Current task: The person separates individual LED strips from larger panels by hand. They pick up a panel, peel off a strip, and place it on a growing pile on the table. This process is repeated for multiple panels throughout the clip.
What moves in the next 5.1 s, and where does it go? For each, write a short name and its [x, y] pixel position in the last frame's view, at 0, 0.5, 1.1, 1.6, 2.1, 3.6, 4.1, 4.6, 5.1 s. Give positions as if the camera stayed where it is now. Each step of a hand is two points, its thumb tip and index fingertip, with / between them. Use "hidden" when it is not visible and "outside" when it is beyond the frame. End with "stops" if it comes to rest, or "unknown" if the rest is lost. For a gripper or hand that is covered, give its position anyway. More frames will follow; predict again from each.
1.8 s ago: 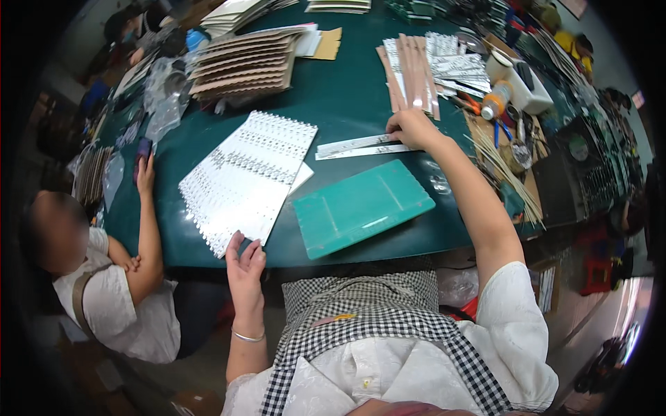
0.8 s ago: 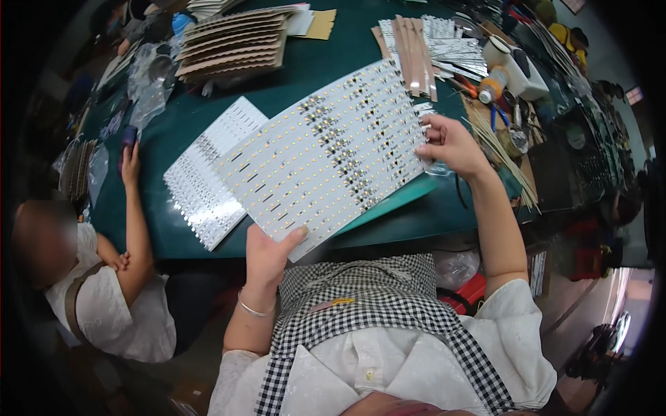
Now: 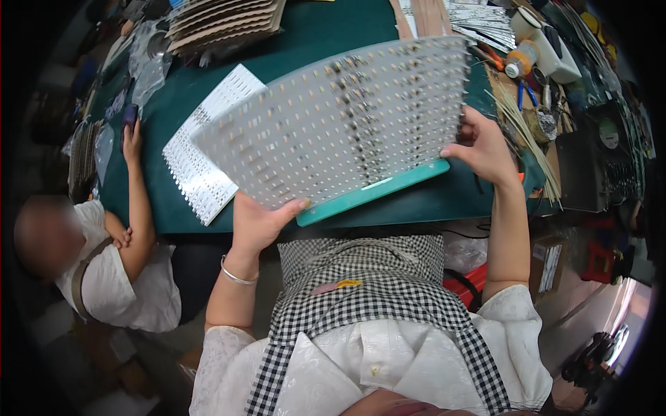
white LED strip panel: [343, 125] [395, 228] [266, 84] [337, 123] [341, 126] [202, 88] [334, 136] [346, 134] [378, 177]
white LED strip: hidden hidden [398, 81] hidden hidden [383, 84] hidden hidden hidden
white LED strip: hidden hidden hidden hidden hidden [369, 125] [373, 119] [377, 112] [382, 104]
left hand: [305, 201]/[292, 172] [309, 213]/[308, 201] [257, 187]/[238, 165] [301, 206]/[287, 175] [307, 202]/[289, 169] [208, 185]/[190, 167] [293, 197]/[276, 170] [300, 190]/[278, 156] [309, 213]/[305, 205]
right hand: [444, 150]/[447, 121] [448, 154]/[449, 142] [449, 83]/[453, 77] [427, 146]/[419, 117] [436, 148]/[433, 129] [451, 98]/[450, 92] [429, 129]/[425, 102] [441, 147]/[447, 131] [449, 154]/[456, 141]

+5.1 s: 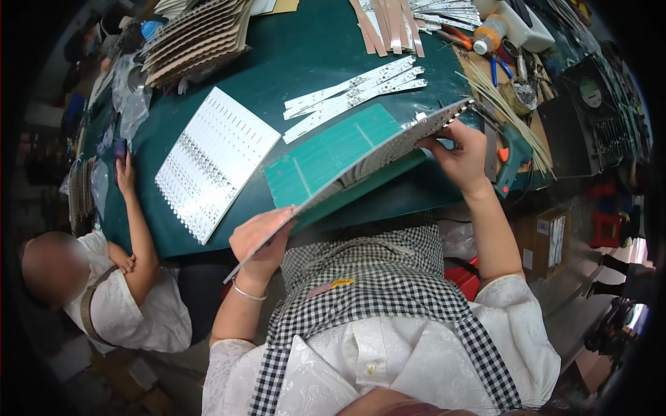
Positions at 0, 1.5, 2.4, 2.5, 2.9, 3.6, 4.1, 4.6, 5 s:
white LED strip panel: [354, 175] [187, 110] [321, 141] [320, 143] [327, 149] [194, 104] [314, 141] [327, 144] [328, 146]
left hand: [292, 219]/[286, 212] [210, 197]/[190, 182] [279, 201]/[255, 168] [285, 203]/[261, 171] [285, 207]/[265, 185] [207, 200]/[186, 184] [282, 210]/[260, 187] [276, 197]/[258, 172] [283, 201]/[265, 173]
right hand: [424, 141]/[428, 127] [417, 95]/[415, 89] [413, 133]/[412, 117] [413, 133]/[413, 117] [416, 137]/[413, 119] [422, 109]/[422, 103] [407, 105]/[399, 85] [420, 133]/[421, 113] [416, 131]/[416, 110]

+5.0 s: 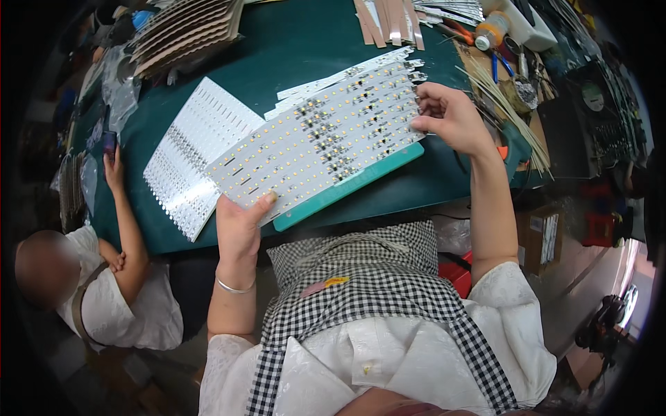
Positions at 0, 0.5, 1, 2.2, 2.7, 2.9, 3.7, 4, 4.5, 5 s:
white LED strip panel: [323, 140] [334, 161] [209, 107] [328, 152] [356, 191] [354, 187] [313, 144] [325, 153] [332, 163] [355, 196]
left hand: [275, 198]/[256, 168] [281, 213]/[270, 196] [214, 196]/[196, 179] [273, 193]/[256, 166] [294, 225]/[296, 216] [290, 226]/[292, 211] [260, 200]/[247, 180] [269, 198]/[251, 164] [280, 207]/[275, 199] [293, 232]/[295, 222]
right hand: [415, 127]/[415, 105] [423, 132]/[424, 114] [423, 125]/[420, 117] [406, 134]/[400, 113] [417, 133]/[415, 127] [414, 128]/[411, 119] [406, 76]/[402, 67] [408, 128]/[404, 106] [415, 137]/[413, 116] [420, 130]/[421, 117]

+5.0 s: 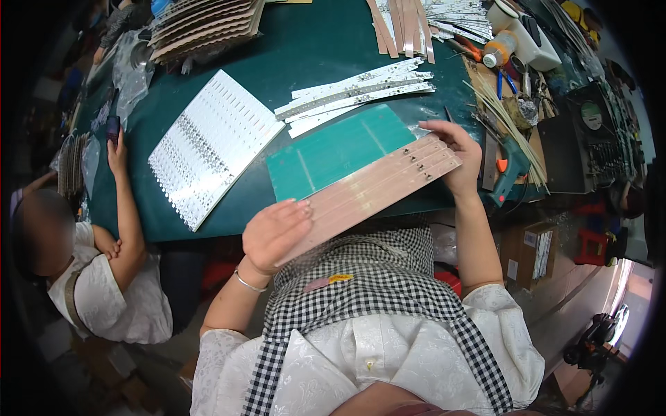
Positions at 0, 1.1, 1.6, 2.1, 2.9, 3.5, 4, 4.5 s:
white LED strip panel: [364, 196] [333, 156] [342, 166] [359, 181] [317, 140] [343, 166] [352, 169] [349, 178]
left hand: [301, 225]/[305, 216] [274, 193]/[261, 169] [281, 203]/[272, 189] [291, 211]/[294, 209] [258, 189]/[244, 168] [287, 199]/[280, 181] [288, 206]/[287, 192] [259, 201]/[259, 195]
right hand: [429, 139]/[430, 126] [415, 139]/[423, 133] [424, 142]/[428, 134] [427, 143]/[426, 132] [425, 68]/[422, 60] [421, 140]/[414, 120] [430, 142]/[424, 127] [433, 142]/[430, 133]

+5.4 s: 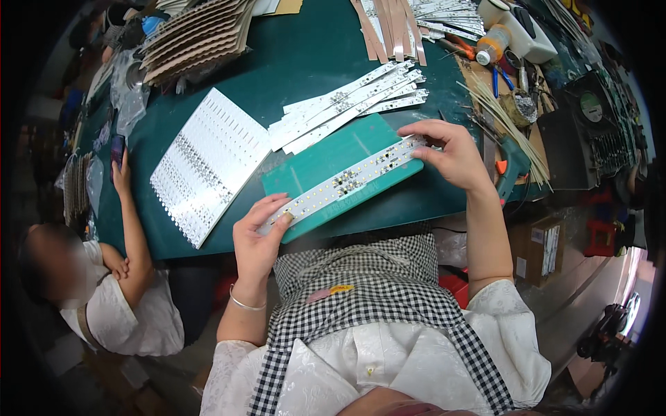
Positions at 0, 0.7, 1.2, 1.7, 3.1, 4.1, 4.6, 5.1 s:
white LED strip panel: [343, 183] [356, 186] [350, 186] [336, 196] hidden hidden hidden hidden
white LED strip panel: [206, 164] [206, 164] [206, 164] [206, 164] [206, 164] [235, 138] [285, 114] [280, 121]
left hand: [289, 217]/[288, 203] [293, 222]/[302, 212] [292, 222]/[302, 211] [296, 218]/[309, 198] [203, 227]/[174, 220] [222, 224]/[204, 203] [267, 215]/[231, 182] [276, 232]/[257, 210]
right hand: [414, 153]/[404, 133] [424, 152]/[422, 147] [423, 150]/[419, 144] [372, 175]/[369, 170] [280, 104]/[273, 96] [357, 83]/[349, 61] [409, 129]/[403, 92] [407, 138]/[405, 109]

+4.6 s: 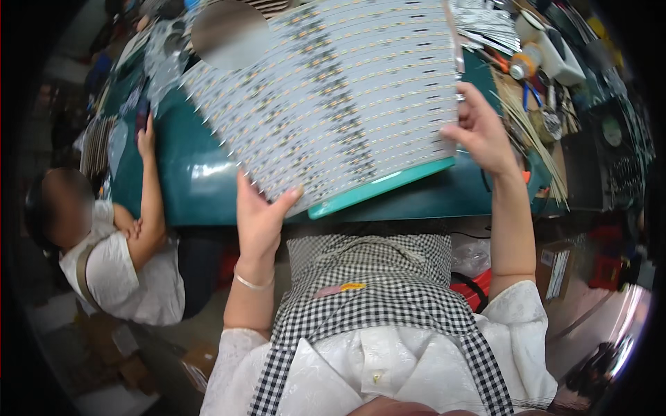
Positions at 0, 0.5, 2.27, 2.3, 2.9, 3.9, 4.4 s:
white LED strip panel: [333, 94] [326, 101] [410, 199] [365, 178] [265, 41] outside [321, 49]
left hand: [299, 188]/[268, 152] [305, 208]/[288, 184] [300, 193]/[306, 185] [299, 189]/[304, 182] [257, 164]/[249, 167] [221, 212]/[169, 123] [317, 183]/[295, 148]
right hand: [446, 128]/[444, 92] [442, 136]/[443, 109] [469, 113]/[469, 91] [466, 106]/[469, 82] [570, 145]/[564, 136] [564, 54]/[566, 34] [426, 137]/[429, 104]

